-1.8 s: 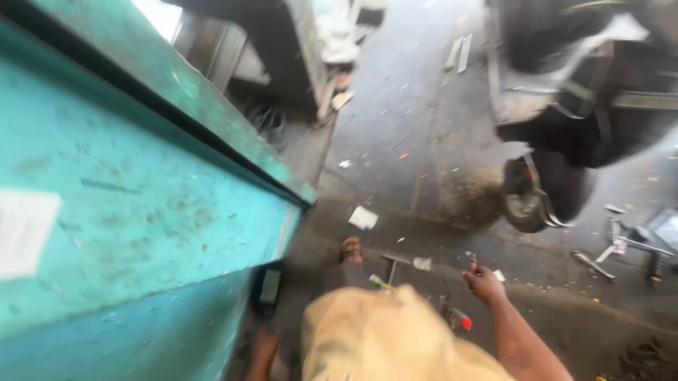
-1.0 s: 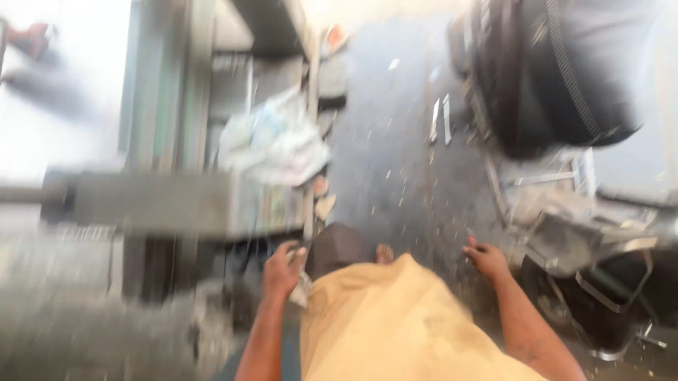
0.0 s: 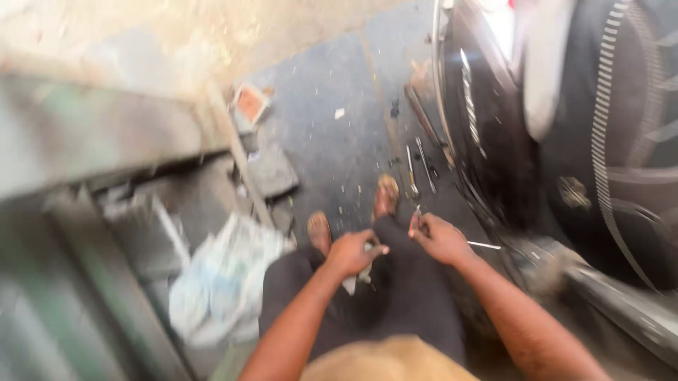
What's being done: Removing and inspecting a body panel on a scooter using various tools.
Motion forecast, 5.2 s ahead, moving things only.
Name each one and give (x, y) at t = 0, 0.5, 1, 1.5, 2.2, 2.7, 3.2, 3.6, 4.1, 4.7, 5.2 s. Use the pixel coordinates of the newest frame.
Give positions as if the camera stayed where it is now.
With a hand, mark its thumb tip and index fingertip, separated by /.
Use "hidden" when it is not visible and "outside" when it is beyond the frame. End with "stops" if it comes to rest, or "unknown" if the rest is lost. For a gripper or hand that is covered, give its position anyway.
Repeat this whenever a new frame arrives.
red T-handle hex key: (423, 226) (402, 170) (401, 159) (403, 155) (402, 152) (403, 152) (407, 152) (405, 152) (404, 151) (407, 165) (411, 152)
dirty white rag: (355, 279) (350, 166) (365, 160) hidden hidden hidden (382, 141) (386, 148) (390, 156) (396, 165) (388, 167)
left hand: (389, 251)/(376, 244) (383, 178)/(384, 163) (404, 159)/(405, 154) (406, 156)/(407, 151) (404, 153)/(405, 145) (405, 153)/(405, 143) (406, 156)/(404, 144) (407, 156)/(404, 147) (406, 153)/(405, 147) (406, 145)/(407, 149) (400, 143)/(402, 148)
right hand: (413, 225)/(421, 220) (400, 184)/(400, 182) (404, 169)/(404, 164) (404, 164)/(404, 161) (403, 162)/(402, 158) (399, 163)/(398, 161) (398, 161)/(394, 160) (401, 161)/(395, 161) (402, 163)/(400, 158) (418, 193)/(420, 192) (437, 160)/(446, 154)

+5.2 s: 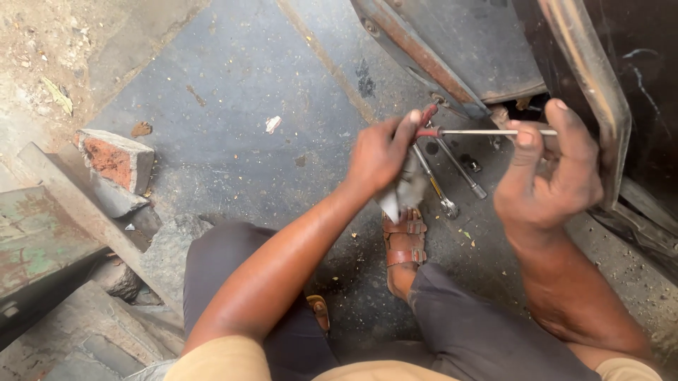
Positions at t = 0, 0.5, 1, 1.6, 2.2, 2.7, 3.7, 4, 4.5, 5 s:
red T-handle hex key: (445, 132) (448, 121) (412, 137) (411, 127) (378, 118) (330, 50) (326, 49) (324, 49) (333, 51) (344, 60)
dirty white rag: (405, 188) (414, 191) (423, 192) (328, 207) stops
small metal bolt: (371, 26) (371, 26) (371, 26) (371, 26) (371, 26) (371, 26) (371, 26) (371, 26) (343, 15) (360, 21)
left hand: (411, 119)/(420, 126) (440, 139)/(413, 143) (391, 122)/(421, 137) (441, 145)/(397, 106) (388, 112)/(392, 110) (331, 57)/(323, 35) (326, 56)/(320, 38) (324, 55)/(321, 40) (333, 58)/(320, 33) (345, 58)/(342, 42)
right hand: (534, 129)/(560, 104) (482, 130)/(492, 111) (392, 127)/(382, 114) (397, 156)/(395, 144) (408, 154)/(407, 142) (340, 99)/(340, 84) (343, 100)/(343, 86) (342, 99)/(345, 85) (346, 99)/(343, 99) (366, 110)/(373, 123)

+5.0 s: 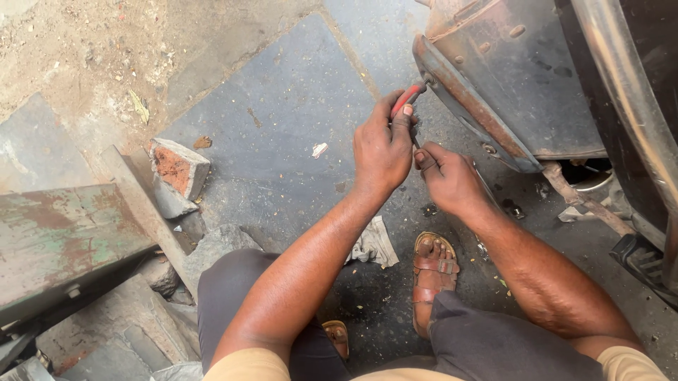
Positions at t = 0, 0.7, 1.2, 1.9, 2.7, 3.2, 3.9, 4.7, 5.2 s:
red T-handle hex key: (404, 106) (448, 100) (373, 83) (400, 70) (399, 60) (426, 76) (432, 119) (450, 213) (445, 203)
small metal bolt: (429, 81) (434, 69) (431, 74) (442, 63) (439, 59) (437, 56) (443, 64) (432, 69) (443, 67)
left hand: (407, 106)/(405, 92) (448, 119)/(433, 65) (370, 57)/(350, 54) (396, 86)/(389, 13) (390, 84)/outside (424, 116)/(433, 59) (433, 78)/(410, 48) (457, 235)/(456, 225) (454, 75)/(438, 66)
right hand: (417, 152)/(422, 165) (498, 143)/(491, 89) (476, 170)/(482, 143) (495, 185)/(490, 175) (458, 208)/(452, 199) (454, 218)/(447, 210) (452, 188)/(449, 173) (463, 174)/(432, 183) (434, 201)/(423, 196)

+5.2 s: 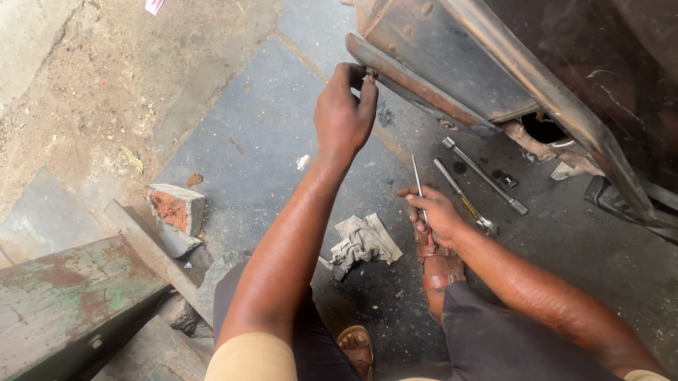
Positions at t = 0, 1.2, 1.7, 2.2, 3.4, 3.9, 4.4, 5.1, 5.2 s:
red T-handle hex key: (422, 199) (423, 195) (426, 193) (403, 187) (403, 198) (399, 190) stops
small metal bolt: (370, 74) (356, 150) (346, 158) stops
small metal bolt: (447, 124) (447, 124) (447, 124) (447, 124) (443, 125) (434, 125) (431, 127) (429, 124) (425, 129)
left hand: (375, 80)/(361, 75) (361, 144)/(357, 144) (408, 146)/(413, 140) (444, 141)/(434, 149) (433, 150)/(422, 142) (382, 244)/(379, 206) (390, 236)/(363, 227) (386, 248)/(353, 227) (383, 240)/(357, 224)
right hand: (410, 199)/(400, 196) (418, 198)/(404, 187) (424, 179)/(407, 175) (414, 214)/(390, 208) (384, 225)/(391, 207) (384, 211)/(382, 209) (381, 213)/(380, 213) (391, 194)/(388, 210) (390, 193)/(387, 211)

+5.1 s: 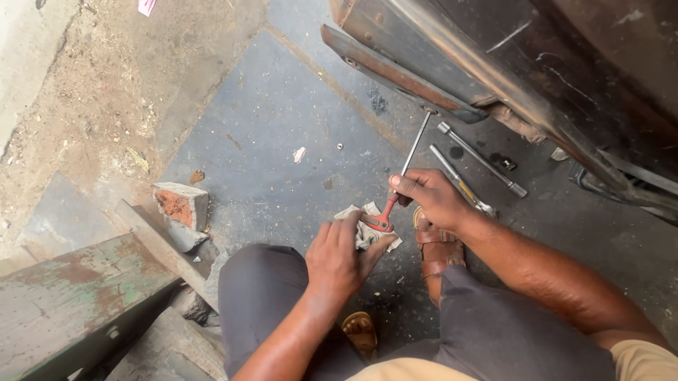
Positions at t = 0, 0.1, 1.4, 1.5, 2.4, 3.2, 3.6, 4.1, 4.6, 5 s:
red T-handle hex key: (398, 182) (398, 181) (397, 181) (395, 178) (396, 180) (401, 183) (404, 181) (409, 200) (427, 185) (423, 194)
small metal bolt: (430, 110) (427, 115) (432, 113) (428, 110) (427, 113) (433, 111) (433, 113) (430, 117) (387, 148) (354, 180)
left hand: (390, 238)/(357, 219) (388, 230)/(361, 216) (359, 210)/(372, 226) (358, 217)/(369, 232) (375, 228)/(371, 223) (391, 157)/(378, 154) (435, 130)/(421, 120) (417, 115)/(425, 123) (383, 150)/(376, 142) (356, 177)/(346, 176)
right hand: (396, 184)/(394, 200) (394, 183)/(393, 202) (392, 176)/(391, 200) (389, 175)/(391, 198) (387, 175)/(389, 197) (389, 195)/(392, 186) (394, 199)/(391, 181) (392, 223)/(396, 207) (425, 195)/(426, 191) (428, 200)/(429, 190)

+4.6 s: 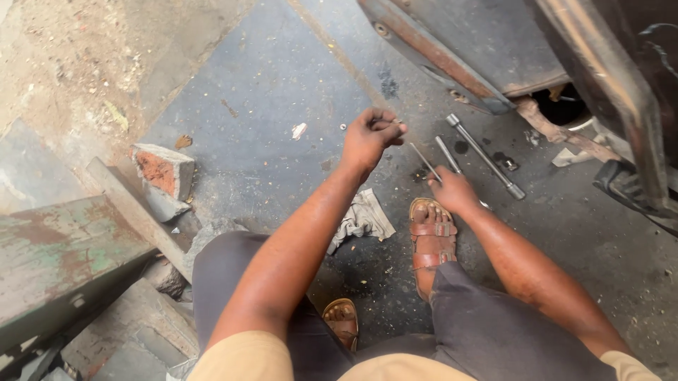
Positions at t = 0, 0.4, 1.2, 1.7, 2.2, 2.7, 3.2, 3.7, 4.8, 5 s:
rusty metal exhaust cover panel: (436, 57) (436, 57) (419, 75) (377, 90) (380, 94) (381, 91) (373, 80) (368, 96) (364, 101) (359, 105)
small metal bolt: (402, 126) (356, 156) hidden hidden hidden hidden hidden hidden hidden hidden
left hand: (401, 127)/(393, 118) (361, 154)/(350, 152) (413, 60)/(402, 42) (368, 112)/(395, 64) (371, 119)/(386, 55) (374, 107)/(387, 58) (379, 116)/(376, 99) (398, 138)/(398, 127) (391, 144)/(393, 129) (376, 141)/(376, 120)
right hand: (430, 181)/(431, 177) (432, 186)/(434, 176) (450, 143)/(467, 138) (426, 163)/(428, 128) (427, 165)/(427, 128) (425, 164)/(423, 128) (422, 140)/(447, 98) (416, 133)/(420, 124) (416, 147)/(413, 135) (421, 143)/(426, 115)

